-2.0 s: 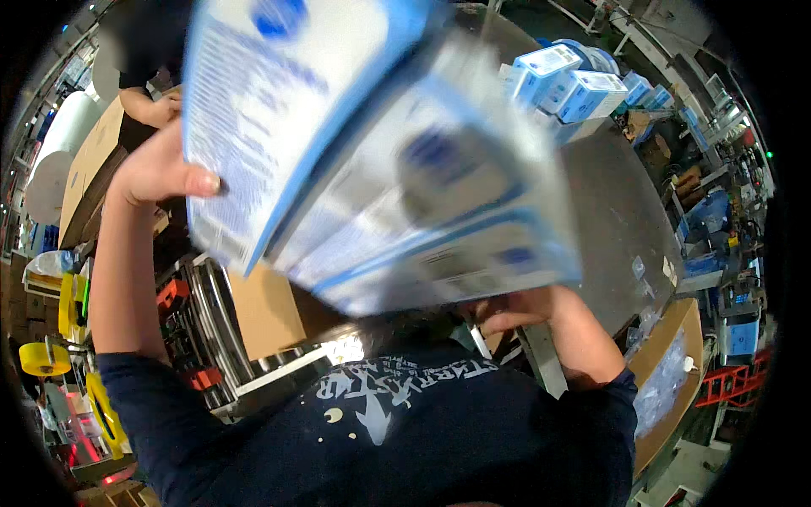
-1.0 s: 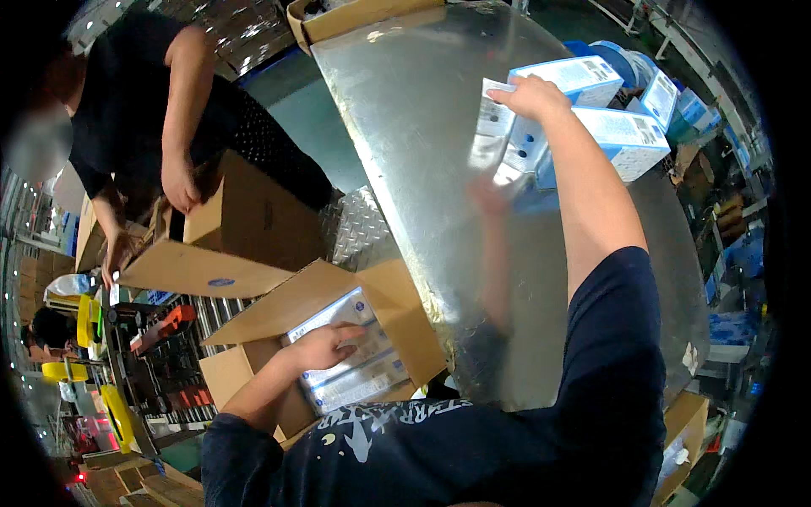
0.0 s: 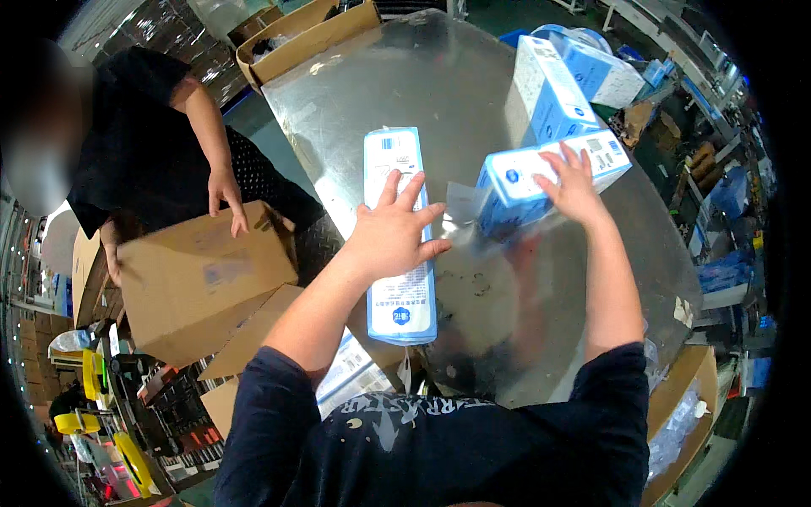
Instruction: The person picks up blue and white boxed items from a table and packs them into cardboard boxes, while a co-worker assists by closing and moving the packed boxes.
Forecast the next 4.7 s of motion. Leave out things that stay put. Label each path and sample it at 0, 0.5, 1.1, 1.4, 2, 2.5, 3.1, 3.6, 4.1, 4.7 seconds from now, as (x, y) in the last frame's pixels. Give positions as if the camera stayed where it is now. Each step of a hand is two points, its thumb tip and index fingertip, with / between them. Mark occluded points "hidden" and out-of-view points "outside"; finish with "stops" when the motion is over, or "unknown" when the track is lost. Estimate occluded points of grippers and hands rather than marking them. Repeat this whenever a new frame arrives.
blue and white pack: (398, 234) (379, 226) (398, 248) (424, 284) (130, 269) (288, 363) stops
blue and white pack: (551, 180) (476, 213) (465, 250) (490, 308) (397, 329) (318, 390) stops
blue and white pack: (551, 91) (515, 103) (520, 212) (558, 291) (625, 398) (350, 411) stops
brown cardboard box: (310, 361) (310, 361) (310, 361) (310, 361) (310, 361) (310, 361) (310, 361) (310, 361) (310, 361) (306, 384)
small clear plastic piece: hidden hidden hidden hidden hidden hidden (609, 285) (260, 418) (301, 399) hidden
left hand: (433, 240)/(427, 205) (420, 220)/(401, 211) (413, 229)/(376, 201) (419, 304)/(428, 274) (215, 403)/(208, 349) (312, 406)/(311, 378) outside (262, 447)/(259, 430) (305, 422)/(309, 408) (272, 444)/(268, 438)
right hand: (526, 182)/(531, 163) (536, 139)/(539, 102) (522, 256)/(530, 209) (570, 285)/(559, 260) (431, 428)/(437, 395) (577, 338)/(586, 321) (612, 284)/(614, 280) (275, 425)/(264, 417) (327, 417)/(321, 404) (382, 365)/(382, 351)

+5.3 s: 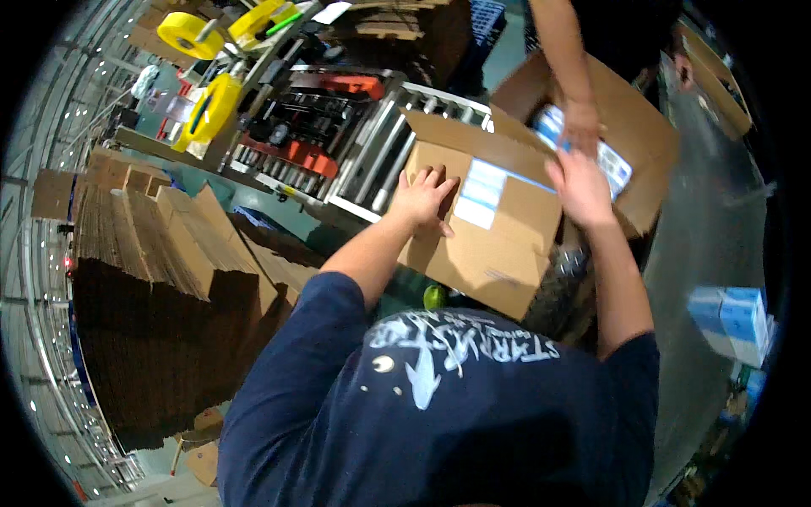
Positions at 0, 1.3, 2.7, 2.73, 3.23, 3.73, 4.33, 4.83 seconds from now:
brown cardboard box: (479, 218) (349, 111) hidden hidden hidden hidden hidden hidden
brown cardboard box: hidden hidden (45, 319) (65, 308) (477, 224) (452, 203) (482, 235) (467, 195)
left hand: (441, 232)/(445, 174) (349, 113)/(337, 92) (276, 484)/(198, 447) outside/(250, 469) (449, 143)/(389, 95) (407, 268)/(446, 237) (384, 244)/(406, 203) (331, 170)/(335, 165)
right hand: (546, 174)/(556, 158) (378, 118)/(381, 101) (508, 303)/(504, 257) (497, 310)/(490, 249) (563, 316)/(555, 282) (497, 280)/(500, 240) (532, 277)/(548, 241) (570, 271)/(566, 260)

